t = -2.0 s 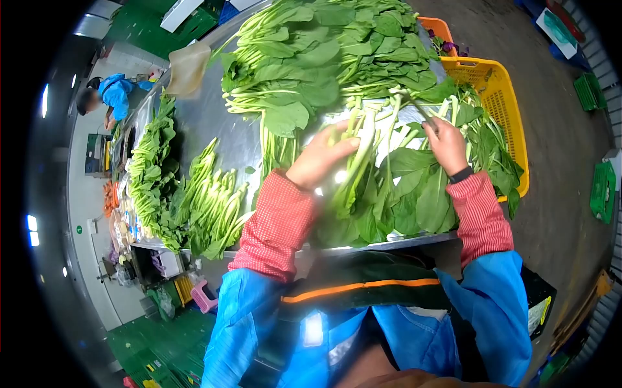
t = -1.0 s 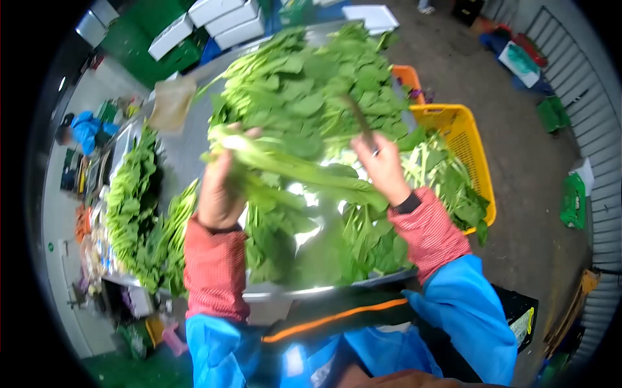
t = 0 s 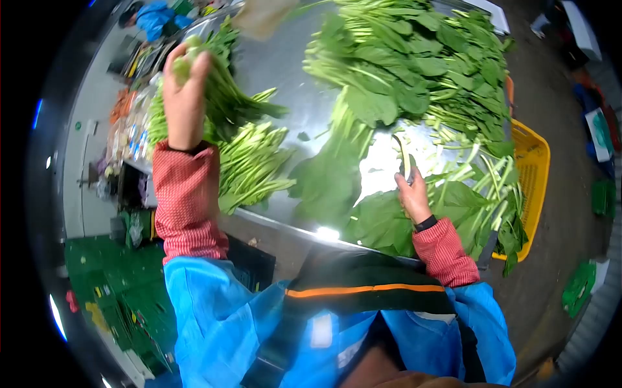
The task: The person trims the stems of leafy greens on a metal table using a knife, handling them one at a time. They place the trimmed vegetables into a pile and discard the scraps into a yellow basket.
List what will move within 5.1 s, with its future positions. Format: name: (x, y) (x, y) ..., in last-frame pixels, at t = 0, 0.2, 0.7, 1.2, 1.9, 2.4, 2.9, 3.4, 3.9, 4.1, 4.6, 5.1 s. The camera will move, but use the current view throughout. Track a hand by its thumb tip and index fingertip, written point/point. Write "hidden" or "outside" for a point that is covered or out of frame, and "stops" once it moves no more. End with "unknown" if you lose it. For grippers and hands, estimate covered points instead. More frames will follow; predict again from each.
curved knife: (405, 160) (397, 166) (397, 182) (382, 165) (358, 140) (452, 161) (442, 144) (468, 165) (479, 168) (495, 166) (414, 138) (439, 154)
bunch of leafy greens: (222, 89) (181, 134) (212, 142) (212, 142) hidden hidden hidden hidden hidden hidden hidden hidden
bunch of leafy greens: hidden hidden hidden hidden (346, 162) (405, 190) (415, 194) (444, 206) (437, 220) (415, 213) (401, 193) (415, 196)
pile of loose leaves and stem scraps: (423, 213) (423, 213) (421, 214) (476, 222) (487, 217) (487, 217) (487, 217) hidden hidden hidden hidden hidden
left hand: (204, 54)/(199, 43) (230, 100)/(228, 81) (258, 150)/(244, 138) (225, 157)/(221, 157) (269, 171)/(269, 169) (361, 202)/(363, 197) (411, 178)/(409, 166) (459, 182)/(461, 178) (457, 193)/(457, 189) (446, 195)/(444, 182) (390, 161)/(391, 154) (435, 159)/(433, 148)
right hand: (400, 174)/(404, 169) (392, 181)/(399, 175) (400, 194)/(409, 186) (488, 196)/(495, 196) (357, 163)/(374, 134) (445, 177)/(454, 170) (431, 164)/(438, 166) (481, 182)/(484, 176) (469, 194)/(469, 192) (478, 193)/(474, 196) (412, 154)/(419, 156) (435, 175)/(438, 172)

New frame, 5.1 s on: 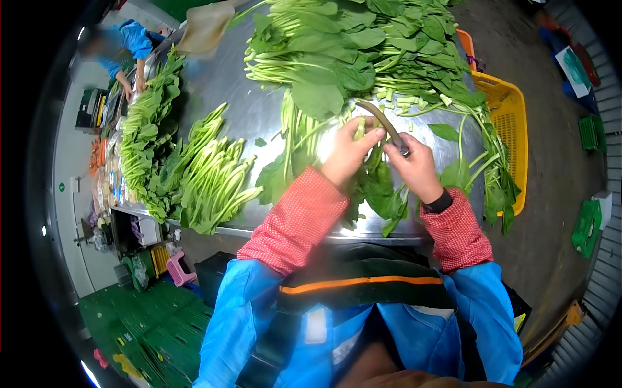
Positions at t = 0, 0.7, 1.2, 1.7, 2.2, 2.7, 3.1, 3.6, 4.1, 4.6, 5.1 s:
curved knife: (387, 124) (457, 118) (417, 135) (396, 118) (352, 131) (376, 143) (395, 165) (417, 128) (419, 130) (393, 133) (367, 138)
bunch of leafy greens: (369, 175) (404, 181) (404, 194) (352, 190) (324, 192) (365, 192) (375, 189) (381, 190) (359, 195) (335, 202) (350, 198)
left hand: (381, 130)/(379, 120) (417, 145)/(414, 142) (420, 166)/(421, 143) (328, 141)/(328, 136) (312, 147)/(313, 144) (361, 140)/(358, 130) (380, 141)/(378, 130) (397, 161)/(398, 148) (377, 168)/(372, 157) (330, 159)/(332, 158) (360, 153)/(353, 140)
right hand: (387, 148)/(391, 143) (446, 144)/(442, 137) (434, 158)/(432, 144) (408, 138)/(414, 116) (359, 152)/(363, 142) (380, 169)/(385, 153) (397, 172)/(397, 161) (426, 147)/(428, 142) (408, 163)/(411, 164) (357, 144)/(366, 141) (370, 163)/(373, 156)

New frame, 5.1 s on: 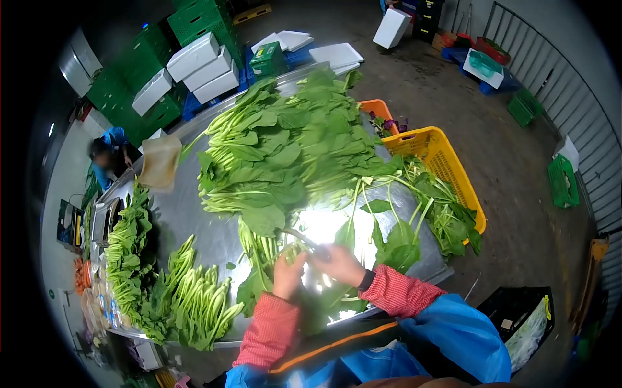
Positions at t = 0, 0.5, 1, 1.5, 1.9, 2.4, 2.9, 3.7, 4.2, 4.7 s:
curved knife: (305, 242) (333, 231) (335, 221) (349, 205) (333, 215) (282, 234) (256, 251) (307, 235) (327, 228) (334, 230)
bunch of leafy greens: (311, 291) (329, 279) (330, 278) (294, 255) (238, 258) (138, 278) (177, 297) hidden hidden hidden
bunch of leafy greens: hidden hidden hidden hidden hidden hidden (265, 274) (308, 277) (339, 283) (341, 285)
left hand: (306, 255)/(299, 246) (329, 247)/(329, 241) (332, 246)/(329, 235) (249, 228)/(259, 215) (186, 249)/(196, 244) (143, 267)/(133, 262) (209, 278)/(196, 268) (309, 249)/(302, 240) (338, 255)/(330, 245) (331, 255)/(329, 250)
right hand: (313, 260)/(315, 254) (354, 235)/(350, 227) (339, 243)/(337, 231) (340, 222)/(338, 216) (327, 235)/(327, 234) (283, 249)/(285, 248) (266, 263)/(268, 251) (322, 241)/(321, 234) (333, 248)/(337, 239) (338, 252)/(344, 242)

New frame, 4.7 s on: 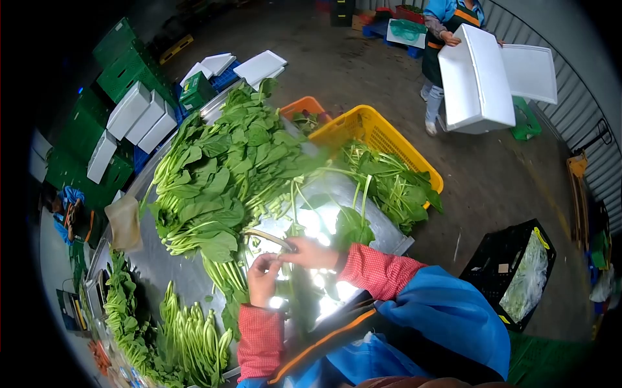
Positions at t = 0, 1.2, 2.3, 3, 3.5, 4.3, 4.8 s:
curved knife: (271, 238) (253, 226) (224, 271) (247, 277) (262, 231) (256, 228) (234, 274)
bunch of leafy greens: (296, 286) (258, 286) (226, 316) (234, 285) (242, 283) (171, 310) (165, 343)
left hand: (277, 261)/(275, 257) (262, 275)/(263, 266) (212, 301)/(218, 306) (232, 261)/(231, 259) (240, 263)/(239, 251) (135, 310)/(138, 296) (183, 326)/(161, 314)
right hand: (280, 257)/(286, 246) (256, 247)/(263, 249) (231, 281)/(237, 268) (256, 287)/(259, 275) (269, 232)/(270, 228) (267, 240)/(271, 230) (243, 281)/(247, 274)

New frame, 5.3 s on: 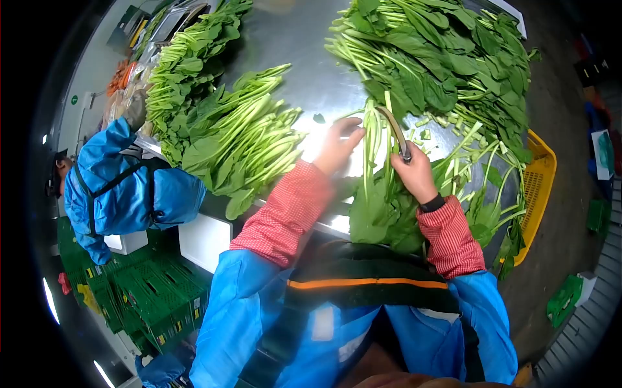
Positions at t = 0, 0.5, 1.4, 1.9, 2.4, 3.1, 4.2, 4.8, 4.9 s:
curved knife: (397, 130) (442, 163) (443, 138) (450, 149) (473, 157) (493, 160) (472, 115) (360, 121) (356, 124)
bunch of leafy greens: (374, 175) (410, 196) (376, 193) (374, 188) (429, 203) (432, 202) (390, 163) (216, 155) (216, 155)
left hand: (362, 132)/(360, 122) (433, 169)/(432, 160) (379, 136)/(378, 132) (392, 151)/(381, 131) (443, 193)/(442, 163) (450, 188)/(449, 157) (397, 165)/(397, 137) (295, 156)/(279, 130) (317, 175)/(309, 153)
right hand: (393, 155)/(399, 151) (454, 166)/(458, 166) (438, 159)/(437, 159) (443, 169)/(440, 170) (475, 164)/(478, 166) (480, 174)/(479, 169) (451, 140)/(446, 138) (365, 133)/(377, 112) (360, 134)/(376, 117)

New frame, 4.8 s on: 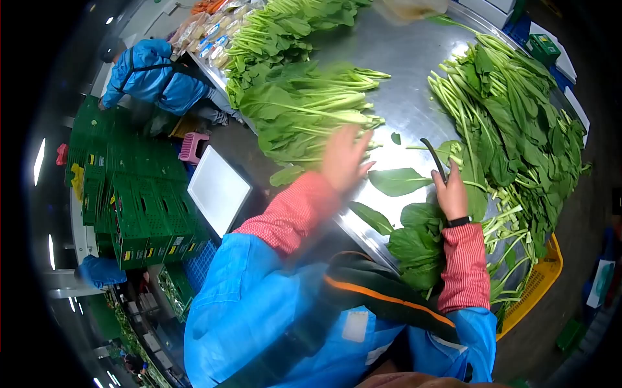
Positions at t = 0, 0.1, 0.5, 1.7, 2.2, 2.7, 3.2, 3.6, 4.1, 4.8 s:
curved knife: (435, 160) (428, 160) hidden hidden (337, 102) (343, 108) (350, 148) (347, 170) (368, 183) (366, 174)
left hand: (371, 161)/(371, 131) (381, 187)/(386, 165) (384, 210)/(385, 202) (325, 157)/(328, 150) (323, 149)/(325, 142) (306, 174)/(307, 170) (299, 195)/(301, 191) (303, 202)/(305, 196) (316, 211)/(320, 205) (321, 197)/(324, 193)
right hand: (435, 172)/(451, 159) (428, 170)/(446, 162) (426, 240)/(441, 238) (342, 118)/(344, 112) (340, 114)/(345, 108) (343, 122)/(347, 117) (342, 163)/(350, 163) (338, 165)/(337, 172) (352, 199)/(350, 199) (354, 179)/(342, 189)

